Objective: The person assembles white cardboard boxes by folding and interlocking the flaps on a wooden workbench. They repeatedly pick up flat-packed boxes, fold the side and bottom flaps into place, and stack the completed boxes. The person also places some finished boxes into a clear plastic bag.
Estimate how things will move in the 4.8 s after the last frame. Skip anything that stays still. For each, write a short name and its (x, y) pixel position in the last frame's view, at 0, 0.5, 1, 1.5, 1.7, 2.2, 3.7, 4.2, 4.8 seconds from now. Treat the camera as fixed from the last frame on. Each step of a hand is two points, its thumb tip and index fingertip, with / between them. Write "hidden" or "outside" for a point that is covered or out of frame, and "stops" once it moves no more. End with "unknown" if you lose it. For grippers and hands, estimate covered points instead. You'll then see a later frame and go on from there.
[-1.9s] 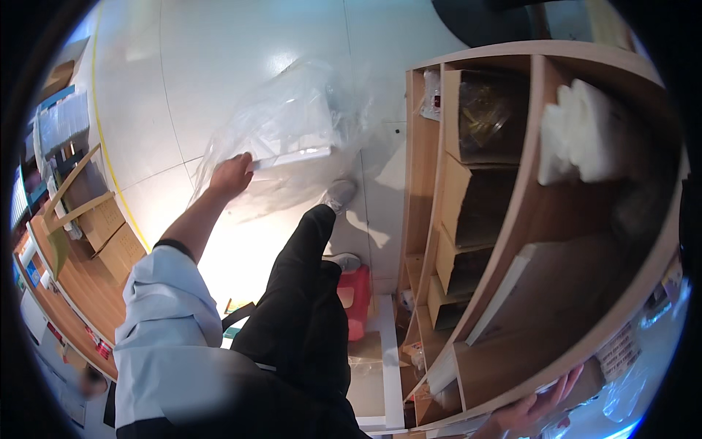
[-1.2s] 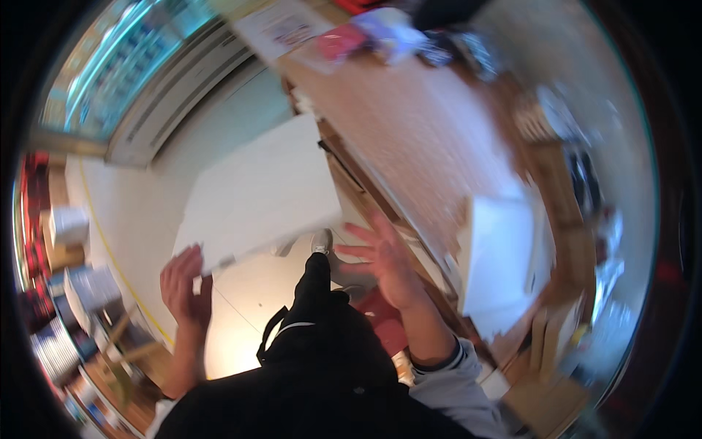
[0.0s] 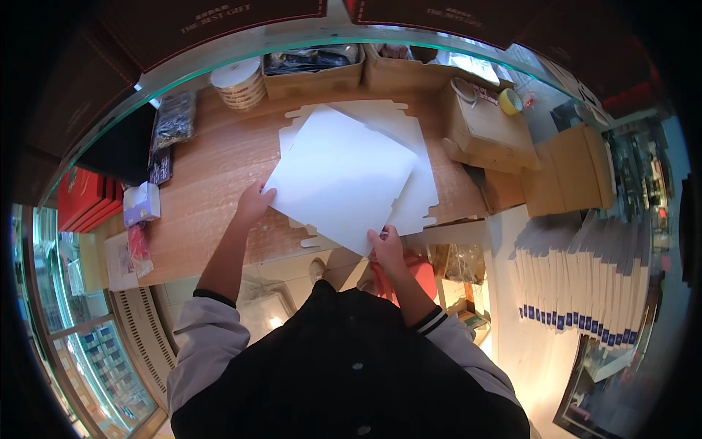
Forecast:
assembled white box with blue label: (341, 178) (400, 206) (565, 240) (648, 279) stops
white die-cut cardboard box blank: (408, 165) (408, 165) (408, 165) (408, 165) (408, 165) (347, 162) (344, 164) (343, 156) (342, 166)
left hand: (274, 189)/(269, 189) (336, 264)/(338, 238) (500, 275)/(529, 251) (364, 259)/(368, 246) (339, 252)/(338, 237) (333, 242)/(334, 227) (337, 224)/(331, 221) (333, 210)/(326, 206) (319, 209)/(313, 213)
right hand: (370, 232)/(378, 230) (474, 277)/(463, 259) (598, 354)/(601, 330) (613, 302)/(603, 295) (486, 262)/(486, 252) (397, 230)/(394, 221) (355, 221)/(356, 219) (383, 203)/(390, 196) (392, 200)/(397, 206)

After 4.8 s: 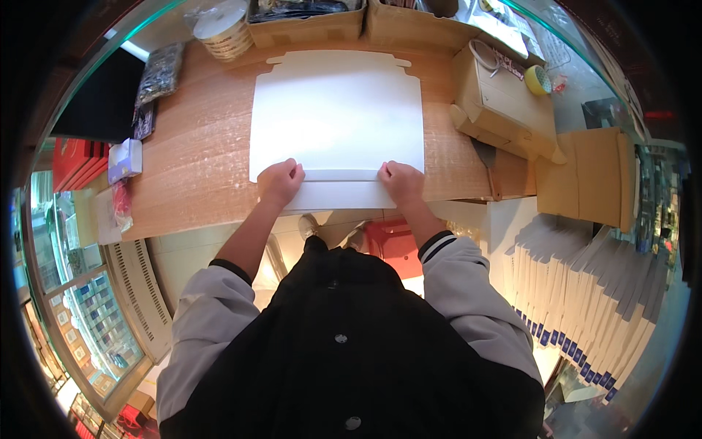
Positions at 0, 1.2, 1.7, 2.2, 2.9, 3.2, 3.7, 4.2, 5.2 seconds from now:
white die-cut cardboard box blank: (338, 119) (335, 137) (334, 127) (335, 121) (340, 115) (341, 112) (340, 117) (340, 117) (338, 130)
left hand: (300, 166)/(293, 170) (314, 213)/(317, 202) (313, 191)/(314, 187) (316, 185)/(308, 182) (315, 164)/(308, 171) (304, 163)/(297, 172) (451, 330)/(439, 316) (379, 193)/(377, 163) (312, 209)/(319, 196)
right hand: (384, 162)/(389, 170) (357, 222)/(361, 219) (359, 173)/(365, 166) (348, 178)/(353, 176) (347, 164)/(356, 169) (385, 157)/(392, 164) (445, 105)/(442, 110) (446, 143)/(440, 144) (358, 222)/(358, 219)

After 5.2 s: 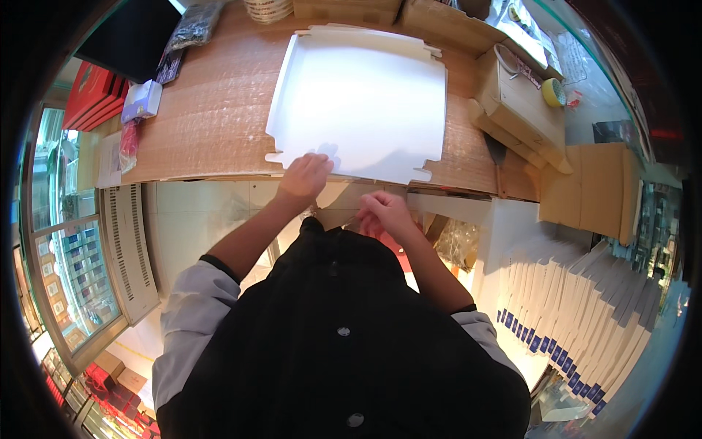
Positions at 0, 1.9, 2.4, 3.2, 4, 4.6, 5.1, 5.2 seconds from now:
white die-cut cardboard box blank: (360, 105) (357, 93) (352, 90) (353, 90) (364, 109) (361, 99) stops
left hand: (322, 176)/(331, 163) (316, 138)/(306, 136) (340, 141)/(331, 141) (320, 146)/(318, 140) (335, 187)/(343, 170) (325, 157)/(327, 153) (328, 163)/(326, 160) (329, 162)/(324, 159)
right hand: (366, 195)/(365, 193) (382, 144)/(389, 140) (345, 138)/(354, 147) (417, 133)/(421, 142) (391, 188)/(388, 185) (386, 155)/(391, 150) (359, 164)/(361, 162) (363, 163)/(365, 161)

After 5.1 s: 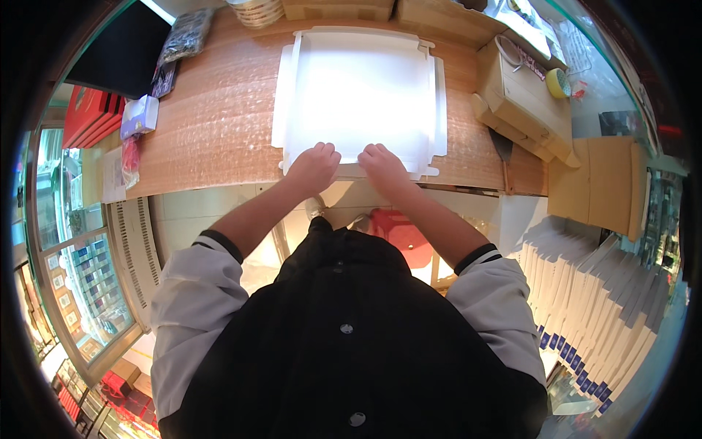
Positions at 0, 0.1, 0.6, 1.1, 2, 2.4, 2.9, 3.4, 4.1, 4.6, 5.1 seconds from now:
white die-cut cardboard box blank: (361, 101) (360, 100) (358, 97) (358, 94) (368, 104) (354, 116) (360, 110) (355, 114) (359, 116) (354, 111) (359, 110)
left hand: (331, 167)/(329, 164) (333, 166)/(327, 163) (332, 149)/(330, 145) (321, 145)/(313, 150) (350, 167)/(354, 158) (347, 175)/(348, 169) (332, 208)/(339, 200) (280, 173)/(282, 158) (283, 176)/(284, 171) (294, 169)/(296, 167) (309, 162)/(307, 156)
right hand: (363, 166)/(364, 164) (367, 166)/(368, 163) (385, 147)/(392, 144) (391, 150)/(396, 160) (427, 176)/(427, 164) (421, 179)/(416, 179) (429, 182)/(433, 177) (432, 193)/(434, 188) (432, 187)/(428, 179) (415, 173)/(410, 171) (404, 163)/(403, 158)

